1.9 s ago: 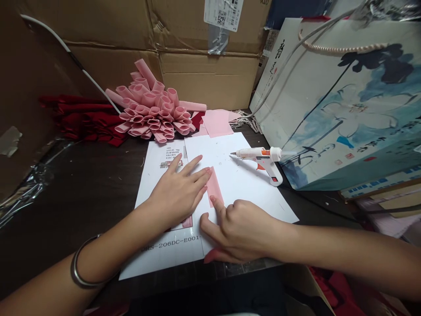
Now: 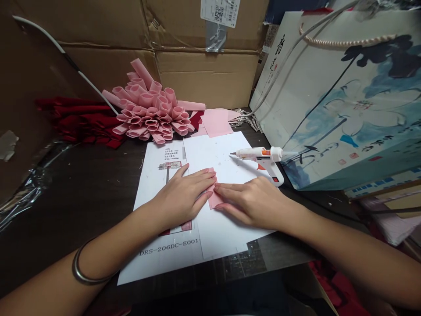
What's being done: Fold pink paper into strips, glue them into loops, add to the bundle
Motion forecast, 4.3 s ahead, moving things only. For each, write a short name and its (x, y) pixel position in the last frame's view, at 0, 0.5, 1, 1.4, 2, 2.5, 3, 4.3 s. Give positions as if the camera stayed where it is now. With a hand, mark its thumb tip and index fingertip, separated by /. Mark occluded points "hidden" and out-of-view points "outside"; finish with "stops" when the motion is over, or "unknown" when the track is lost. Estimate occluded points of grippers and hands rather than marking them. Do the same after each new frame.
folded pink paper strip: (214, 195) (214, 192) (215, 189) (214, 191) (211, 189) (208, 175) (212, 187) (217, 171)
left hand: (210, 192)/(219, 183) (210, 192)/(220, 180) (212, 199)/(219, 179) (213, 205)/(220, 180) (217, 206)/(218, 168) (205, 176)/(204, 177) (211, 187)/(213, 188) (205, 174)/(208, 171)
right hand: (219, 208)/(219, 195) (219, 231)/(222, 209) (217, 229)/(216, 209) (220, 216)/(221, 210) (220, 200)/(226, 202) (223, 186)/(231, 184) (220, 188)/(218, 188) (233, 164)/(228, 174)

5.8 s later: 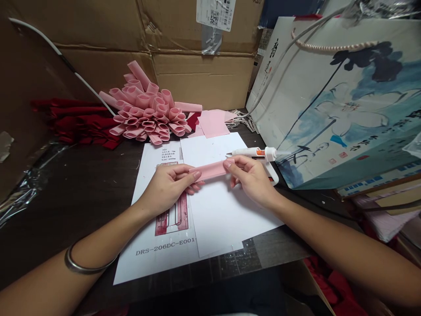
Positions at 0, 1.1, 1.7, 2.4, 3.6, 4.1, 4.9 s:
folded pink paper strip: (210, 171) (207, 170) (207, 183) stops
white hot glue gun: (257, 154) (257, 154) (257, 154) (257, 156) (241, 175) (240, 174) (233, 168)
left hand: (205, 174)/(203, 179) (196, 167)/(193, 164) (207, 188)/(207, 181) (207, 189)/(210, 180) (205, 189)/(208, 192) stops
right hand: (225, 162)/(225, 169) (220, 168)/(221, 174) (212, 184)/(210, 176) (252, 170)/(252, 162) (242, 186)/(262, 192) (240, 185)/(254, 190) (236, 177)/(248, 182)

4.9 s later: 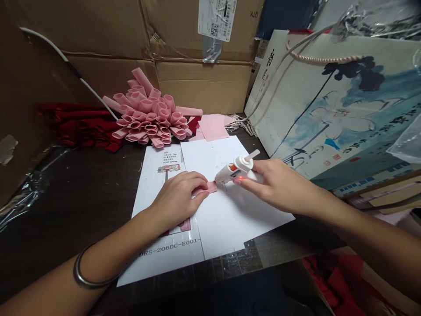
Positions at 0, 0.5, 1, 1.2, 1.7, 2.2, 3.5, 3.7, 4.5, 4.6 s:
folded pink paper strip: (209, 187) (210, 188) (208, 187) (210, 186) (213, 176) (216, 188) (212, 188) (210, 171) (211, 168) (212, 168)
white hot glue gun: (235, 169) (246, 171) (249, 153) stops
left hand: (207, 190)/(211, 192) (206, 191)/(208, 195) (206, 193)/(206, 187) (209, 188)/(207, 190) (205, 182)/(214, 176) (203, 187)/(215, 184) (207, 189)/(213, 189) (203, 187)/(216, 190) (213, 186)/(209, 193) (212, 186)/(209, 191)
right hand: (237, 179)/(249, 184) (247, 181)/(253, 184) (245, 159)/(243, 160) (248, 162)/(252, 149) (221, 183)/(228, 150) (218, 191)/(213, 188) (217, 191)/(216, 187) (221, 184)/(220, 195) (211, 188)/(214, 195) (211, 187)/(215, 194)

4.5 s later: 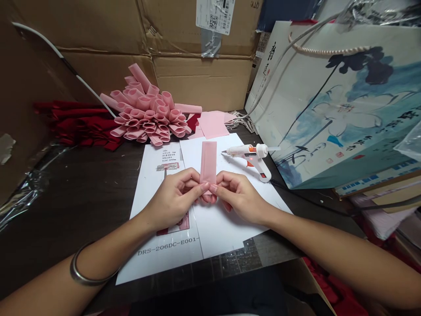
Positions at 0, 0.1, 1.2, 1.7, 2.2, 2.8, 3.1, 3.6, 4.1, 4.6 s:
folded pink paper strip: (209, 167) (209, 167) (221, 175) (219, 175) (217, 172) (217, 174) (218, 171) (219, 168) (218, 173) (207, 172)
left hand: (211, 185)/(207, 192) (210, 185)/(207, 191) (208, 182)/(210, 187) (209, 184)/(208, 190) (208, 180)/(207, 183) (202, 175)/(205, 184) (207, 180)/(207, 184) (208, 182)/(203, 181) (211, 194)/(208, 169) (200, 185)/(199, 175)
right hand: (208, 187)/(212, 194) (209, 186)/(213, 193) (216, 174)/(216, 190) (215, 173)/(211, 184) (222, 166)/(227, 183) (222, 167)/(225, 182) (224, 165)/(227, 179) (226, 162)/(230, 175) (222, 163)/(225, 171) (221, 167)/(220, 154)

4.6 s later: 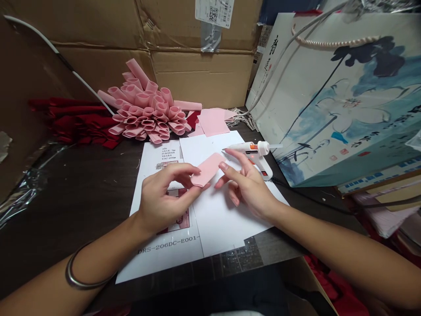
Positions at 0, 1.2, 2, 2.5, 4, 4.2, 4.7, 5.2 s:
folded pink paper strip: (207, 170) (208, 182) (203, 187) (210, 196) (216, 204) stops
white hot glue gun: (251, 149) (251, 149) (251, 149) (251, 149) (309, 199) (308, 204) (306, 202) (303, 205)
left hand: (200, 183)/(199, 173) (199, 185)/(208, 182) (203, 186)/(201, 182) (206, 197)/(212, 201) (209, 207)/(216, 213) (209, 206)/(223, 211) (213, 209)/(222, 210) (213, 208)/(223, 206)
right hand: (221, 165)/(221, 152) (218, 190)/(204, 171) (219, 195)/(208, 165) (266, 184)/(279, 157) (285, 216)/(281, 212) (285, 220)/(282, 214) stops

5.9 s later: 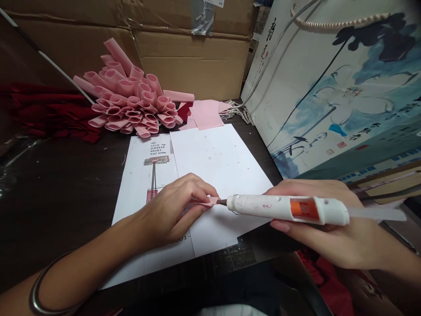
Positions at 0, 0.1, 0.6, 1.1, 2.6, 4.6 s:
folded pink paper strip: (209, 202) (209, 202) (204, 200) (206, 202) (196, 193) (194, 159)
white hot glue gun: (292, 209) (287, 214) (271, 231) (281, 235) (252, 140) (246, 144)
left hand: (203, 206)/(213, 206) (203, 206)/(213, 206) (200, 197)/(215, 196) (205, 200)/(218, 205) (195, 188)/(211, 197) (203, 178)/(199, 185)
right hand: (270, 221)/(267, 217) (268, 223)/(263, 216) (270, 235)/(265, 221) (284, 234)/(274, 226) (242, 143)/(242, 154) (199, 185)/(205, 184)

